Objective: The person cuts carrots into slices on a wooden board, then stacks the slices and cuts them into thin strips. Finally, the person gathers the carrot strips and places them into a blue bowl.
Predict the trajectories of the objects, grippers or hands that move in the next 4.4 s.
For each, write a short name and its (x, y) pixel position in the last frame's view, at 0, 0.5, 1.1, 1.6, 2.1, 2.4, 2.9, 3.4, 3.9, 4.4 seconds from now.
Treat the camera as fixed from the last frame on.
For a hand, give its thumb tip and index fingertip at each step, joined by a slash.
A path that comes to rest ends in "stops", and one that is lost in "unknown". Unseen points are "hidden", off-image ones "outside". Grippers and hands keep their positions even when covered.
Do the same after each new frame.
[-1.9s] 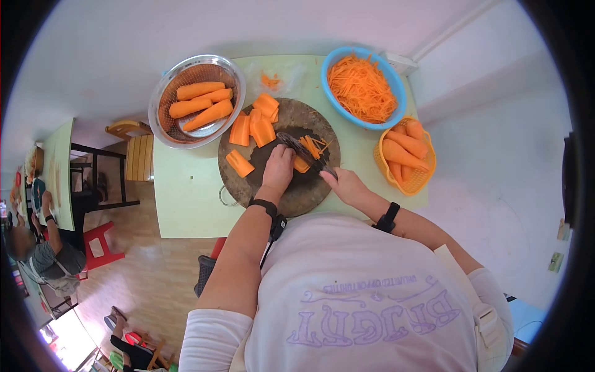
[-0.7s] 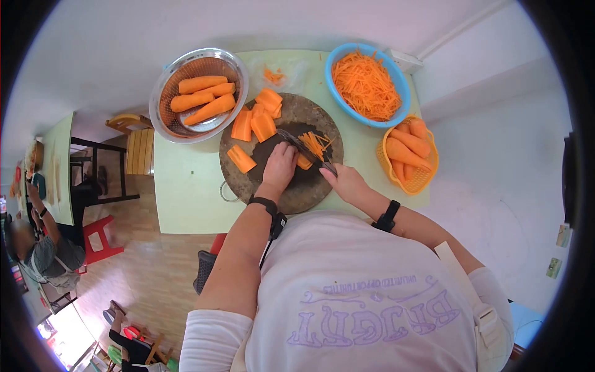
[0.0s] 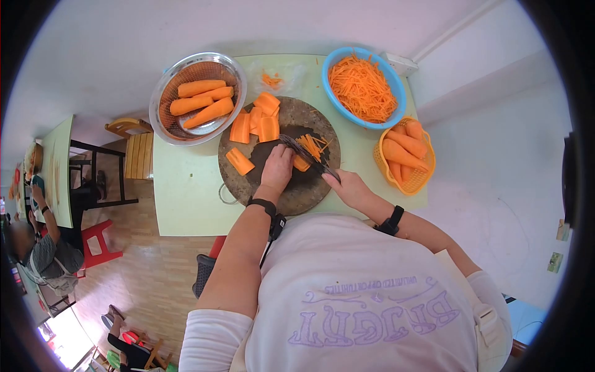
dark cleaver: (306, 154) (301, 151) (322, 148) (334, 150) (329, 159) (328, 156) (327, 165) (320, 161) (317, 159) (314, 156)
left hand: (293, 156)/(292, 154) (292, 155)/(291, 153) (292, 149)/(289, 145) (288, 129)/(279, 118) (293, 165)/(295, 153) (298, 162)/(300, 152) (294, 164)/(296, 154) (298, 160)/(298, 155) stops
right hand: (324, 176)/(333, 180) (318, 172)/(327, 179) (340, 167)/(344, 181) (351, 174)/(355, 181) (344, 178)/(353, 186) (345, 174)/(353, 184) (343, 182)/(351, 191) (336, 180)/(347, 186) (333, 179)/(344, 185) (329, 176)/(341, 181)

